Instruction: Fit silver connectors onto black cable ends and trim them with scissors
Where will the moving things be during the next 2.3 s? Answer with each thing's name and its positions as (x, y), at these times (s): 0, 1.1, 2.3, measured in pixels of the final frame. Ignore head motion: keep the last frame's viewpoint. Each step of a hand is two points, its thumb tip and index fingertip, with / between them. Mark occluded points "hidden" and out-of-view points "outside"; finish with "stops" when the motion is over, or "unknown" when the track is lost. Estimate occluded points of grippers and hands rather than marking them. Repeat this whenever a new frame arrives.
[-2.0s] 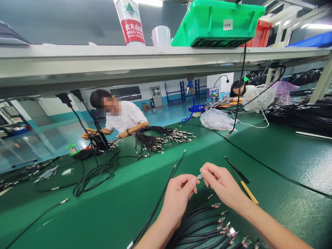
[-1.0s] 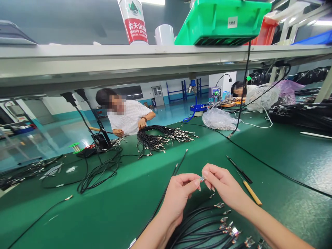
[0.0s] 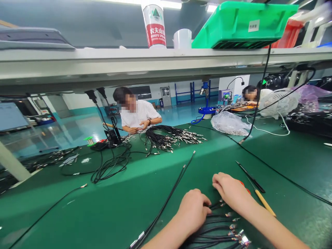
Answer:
black cable with silver connector: (213, 206) (210, 179) (212, 176)
left hand: (210, 210)/(215, 210) (214, 186)/(211, 180) (213, 182)/(211, 185)
right hand: (217, 186)/(216, 192) (215, 168)/(219, 180) (218, 163)/(224, 175)

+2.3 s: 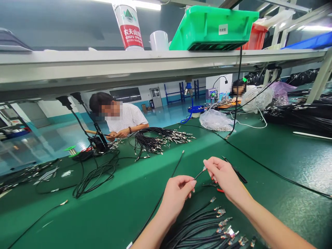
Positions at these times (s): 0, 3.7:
left hand: (198, 182)/(198, 185) (230, 153)/(226, 148)

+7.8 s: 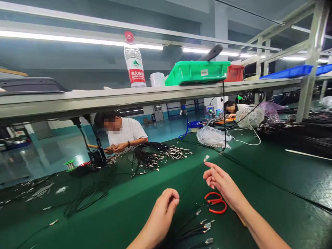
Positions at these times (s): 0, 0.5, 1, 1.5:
black cable with silver connector: (187, 190) (214, 176) (210, 181) (212, 182)
left hand: (177, 199)/(178, 203) (221, 182)/(220, 180) (215, 178)/(216, 186) (218, 180)/(218, 180)
right hand: (212, 168)/(206, 163) (221, 168)/(223, 176) (220, 170)/(229, 184) (218, 171)/(227, 184)

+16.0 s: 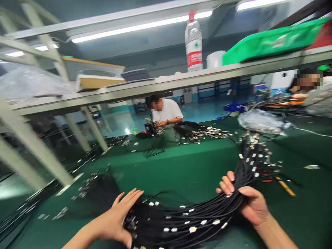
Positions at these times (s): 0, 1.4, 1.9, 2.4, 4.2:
bundle of black cables with white labels: (179, 223) (138, 232) (159, 236) (147, 237) (147, 237)
left hand: outside/(143, 197) (67, 230)/(75, 223) (68, 232)/(83, 223) (127, 206)/(135, 200) (135, 207)/(140, 207)

